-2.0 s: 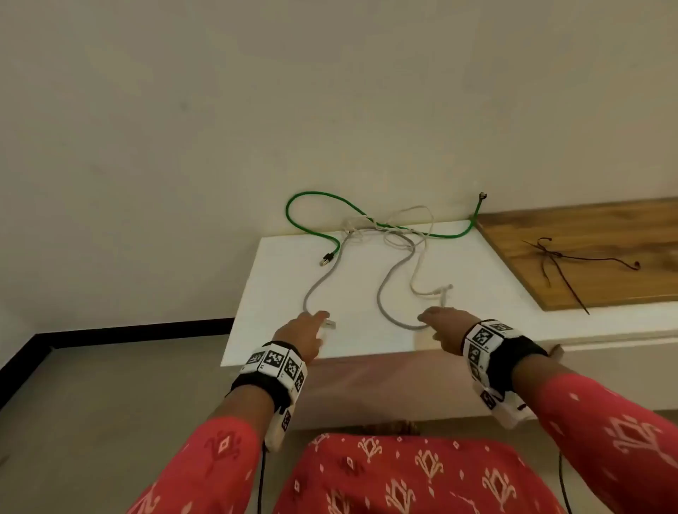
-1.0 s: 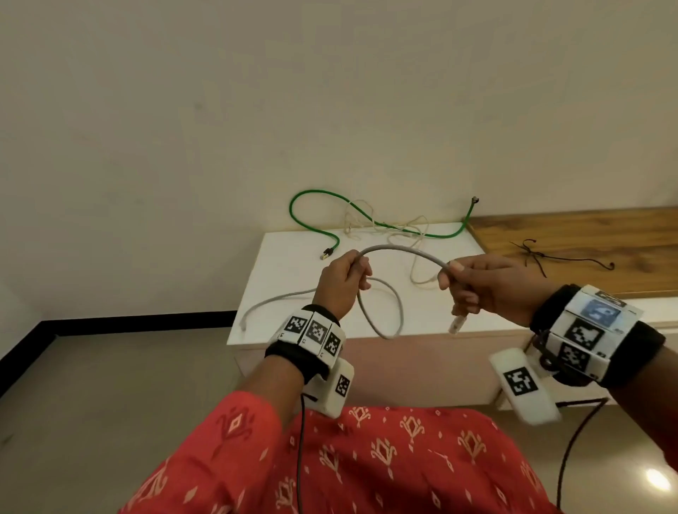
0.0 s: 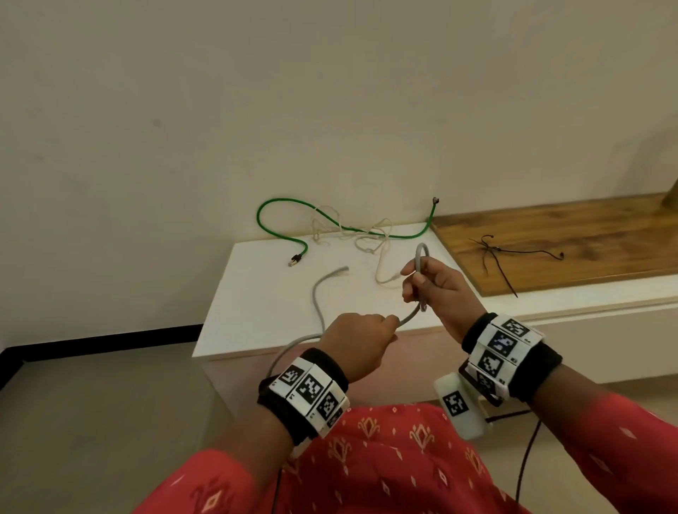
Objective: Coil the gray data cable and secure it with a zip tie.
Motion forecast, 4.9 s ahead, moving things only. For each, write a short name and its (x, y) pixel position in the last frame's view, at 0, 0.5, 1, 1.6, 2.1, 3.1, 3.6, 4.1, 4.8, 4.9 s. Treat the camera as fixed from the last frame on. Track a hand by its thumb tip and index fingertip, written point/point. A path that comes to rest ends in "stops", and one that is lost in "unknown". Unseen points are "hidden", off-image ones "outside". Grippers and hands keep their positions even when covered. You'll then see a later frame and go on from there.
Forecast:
gray data cable: (406, 318) (304, 318) (371, 353) (374, 351) (386, 350) (399, 278) (408, 306) (399, 294) (405, 262) (410, 252)
left hand: (396, 326)/(391, 315) (410, 334)/(384, 328) (382, 292)/(365, 290) (375, 294)/(371, 289) (358, 278)/(355, 290) (371, 317)/(384, 284) (381, 347)/(387, 332) (385, 315)/(372, 318) (351, 291)/(362, 286) (371, 305)/(377, 281)
right hand: (411, 274)/(401, 275) (381, 307)/(376, 319) (384, 284)/(381, 317) (377, 297)/(385, 326) (377, 312)/(390, 330) (424, 232)/(429, 245) (415, 243)/(411, 270) (384, 300)/(392, 315) (429, 230)/(438, 245) (440, 222)/(447, 234)

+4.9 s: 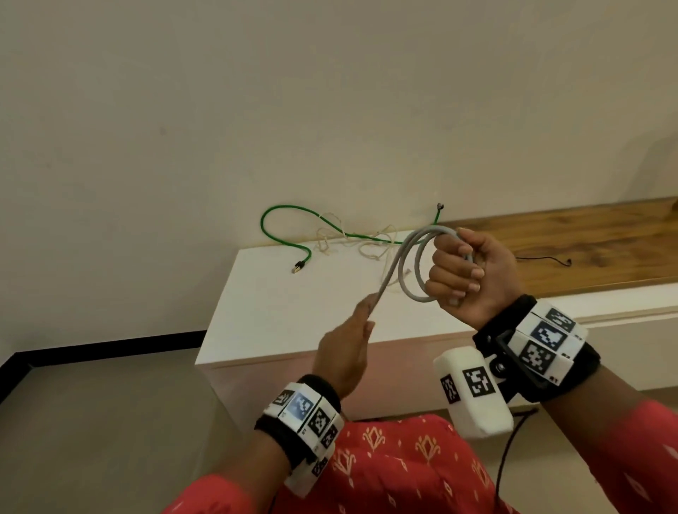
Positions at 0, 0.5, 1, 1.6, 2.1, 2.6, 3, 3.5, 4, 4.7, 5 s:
gray data cable: (413, 262) (432, 286) (398, 301) (413, 298) (437, 277) (426, 280) (420, 312) (396, 336) (392, 351) (400, 350) (389, 338)
left hand: (373, 316)/(379, 291) (395, 379)/(409, 356) (402, 328)/(385, 322) (360, 305)/(370, 311) (418, 365)/(421, 329) (386, 354)/(403, 325) (399, 346)/(379, 345) (411, 345)/(388, 285) (399, 332)/(381, 318) (385, 316)/(397, 329) (371, 304)/(380, 325)
right hand: (442, 233)/(449, 246) (424, 249)/(420, 271) (386, 311)/(403, 338) (422, 261)/(433, 284) (453, 238)/(456, 266) (437, 240)/(448, 266) (404, 272)/(413, 302) (375, 297)/(401, 349) (370, 297)/(377, 346) (393, 291)/(402, 322) (383, 315)/(376, 302)

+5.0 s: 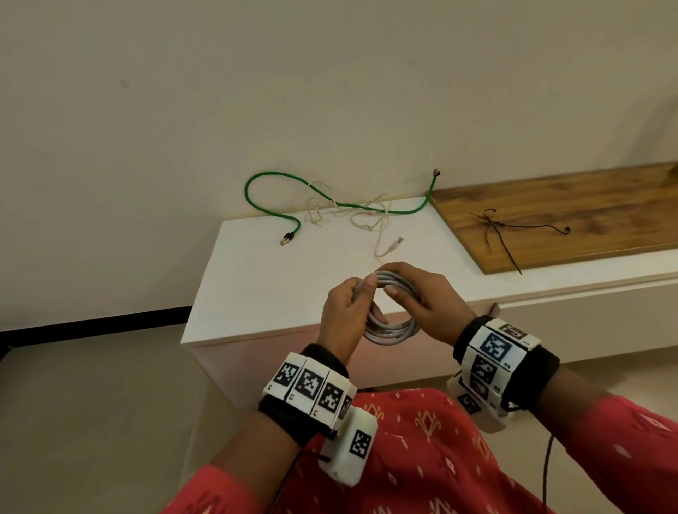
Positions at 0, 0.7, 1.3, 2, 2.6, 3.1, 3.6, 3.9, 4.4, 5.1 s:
gray data cable: (390, 309) (383, 283) (377, 272) (373, 277) (365, 286) (353, 288) (358, 279) (361, 278) (371, 287) (358, 287)
long black zip tie: (504, 247) (504, 247) (504, 247) (506, 244) (437, 238) (440, 230) (434, 277) (425, 302) (410, 322) (401, 321)
black zip tie with curled end: (529, 226) (529, 226) (529, 226) (506, 211) (403, 255) (407, 239) stops
left hand: (370, 274)/(380, 296) (362, 258)/(371, 275) (361, 253)/(369, 266) (355, 258)/(364, 270) (349, 264)/(355, 279) (336, 269)/(344, 282) (340, 258)/(349, 272) (342, 255)/(351, 266) (356, 265)/(346, 256) (337, 263)/(342, 270)
right hand: (384, 286)/(376, 272) (443, 255)/(441, 261) (534, 233)/(526, 221) (520, 209)/(509, 210) (440, 243)/(439, 238) (442, 245)/(434, 240) (410, 267)/(400, 260) (402, 288)/(392, 288) (385, 297)/(380, 297) (381, 302)/(362, 302)

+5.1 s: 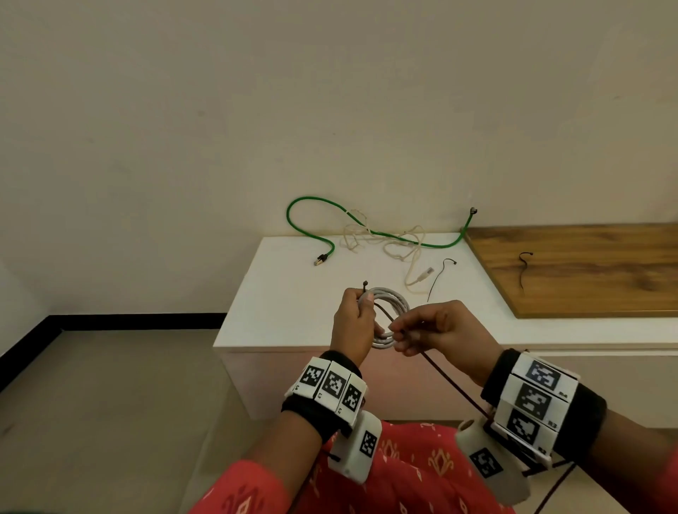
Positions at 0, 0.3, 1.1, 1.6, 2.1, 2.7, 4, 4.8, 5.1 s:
gray data cable: (386, 317) (375, 319) (415, 329) (419, 334) (426, 339) (426, 348) (430, 371) (436, 386) (425, 391)
long black zip tie: (426, 356) (384, 320) (425, 368) (429, 372) (439, 369) (444, 375) (451, 285) (386, 248) (364, 271)
left hand: (368, 291)/(372, 298) (359, 292)/(365, 300) (393, 294)/(405, 305) (402, 299)/(408, 312) (424, 320)/(421, 317) (424, 319)/(424, 311) (423, 331)/(431, 335) (418, 330)/(419, 340) (412, 335)/(409, 338)
right hand: (408, 334)/(389, 332) (395, 340)/(387, 341) (413, 320)/(409, 335) (418, 315)/(412, 333) (424, 305)/(424, 318) (426, 302)/(431, 304) (433, 296)/(432, 309) (402, 298)/(408, 316) (395, 318)/(392, 333)

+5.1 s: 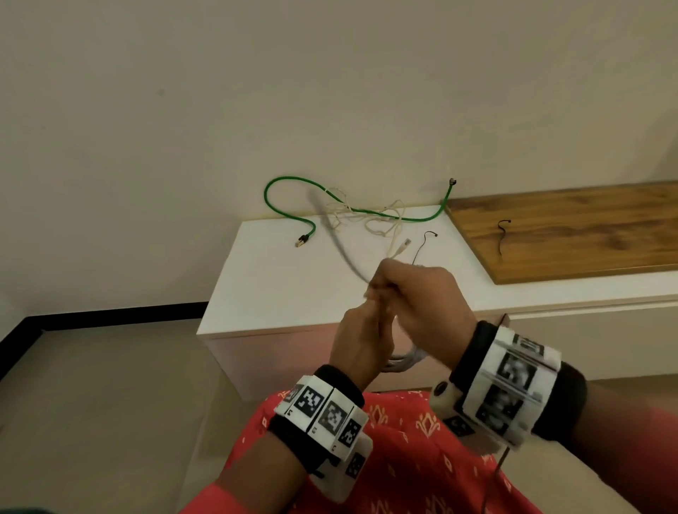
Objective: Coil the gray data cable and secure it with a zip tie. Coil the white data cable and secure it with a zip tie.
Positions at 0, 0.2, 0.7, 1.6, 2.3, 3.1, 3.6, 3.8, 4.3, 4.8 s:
gray data cable: (404, 356) (385, 329) (296, 304) (260, 301) (253, 295) stops
white data cable: (377, 219) (377, 219) (377, 219) (377, 219) (374, 218) (372, 204) (376, 209) (378, 212) (385, 225) (387, 233)
long black zip tie: (339, 244) (373, 217) (258, 244) (225, 268) (230, 270) stops
black zip tie with curled end: (421, 246) (421, 246) (421, 246) (421, 246) (421, 246) (421, 246) (410, 246) (411, 242) (404, 243) (394, 250)
left hand: (391, 304)/(389, 309) (374, 297)/(376, 308) (283, 280)/(286, 290) (243, 290)/(237, 280) (301, 250)/(297, 239) (313, 249)/(310, 238) (342, 246)/(342, 238) (350, 237)/(355, 228) (356, 244)/(361, 235) (360, 234)/(361, 227)
right hand: (371, 288)/(368, 303) (381, 260)/(379, 255) (331, 304)/(320, 292) (287, 296)/(280, 288) (388, 220)/(390, 221) (404, 144)/(392, 145) (415, 148)/(407, 146) (413, 154)/(411, 157) (431, 180)/(431, 190) (413, 209)/(423, 215)

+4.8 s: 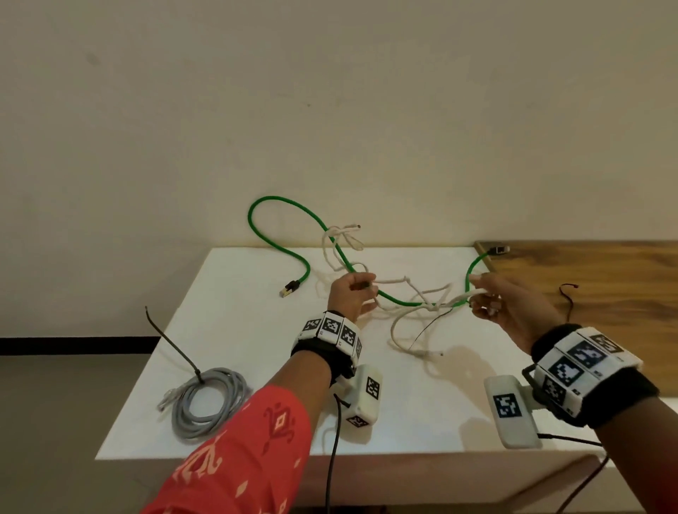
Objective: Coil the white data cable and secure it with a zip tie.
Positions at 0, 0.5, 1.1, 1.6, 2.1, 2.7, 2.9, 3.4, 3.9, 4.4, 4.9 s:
white data cable: (411, 289) (395, 302) (374, 311) (383, 312) (433, 303) (388, 312) (379, 278) (381, 258) (399, 239) (418, 235) (530, 207)
green network cable: (351, 269) (349, 258) (333, 263) (328, 264) (370, 260) (361, 255) (364, 249) (370, 240) (371, 247) (341, 265) (306, 273)
black zip tie with curled end: (427, 326) (419, 343) (419, 343) (409, 404) (528, 277) hidden hidden hidden hidden (496, 309) (511, 328)
left hand: (375, 292)/(377, 282) (366, 268)/(351, 252) (330, 271)/(323, 249) (324, 269)/(314, 245) (354, 268)/(356, 246) (339, 257)/(350, 244) (345, 238)/(353, 231) (348, 227)/(353, 220) (375, 254)/(376, 254) (351, 276)/(354, 279) (319, 288)/(314, 277)
right hand: (466, 275)/(483, 288) (449, 330)/(443, 314) (422, 345)/(404, 329) (440, 365)/(430, 371) (561, 304)/(567, 316) (457, 311)/(470, 316) (414, 310)/(417, 307) (405, 289)/(407, 293) (402, 241)/(405, 244) (444, 225)/(440, 240) (572, 180)/(562, 200)

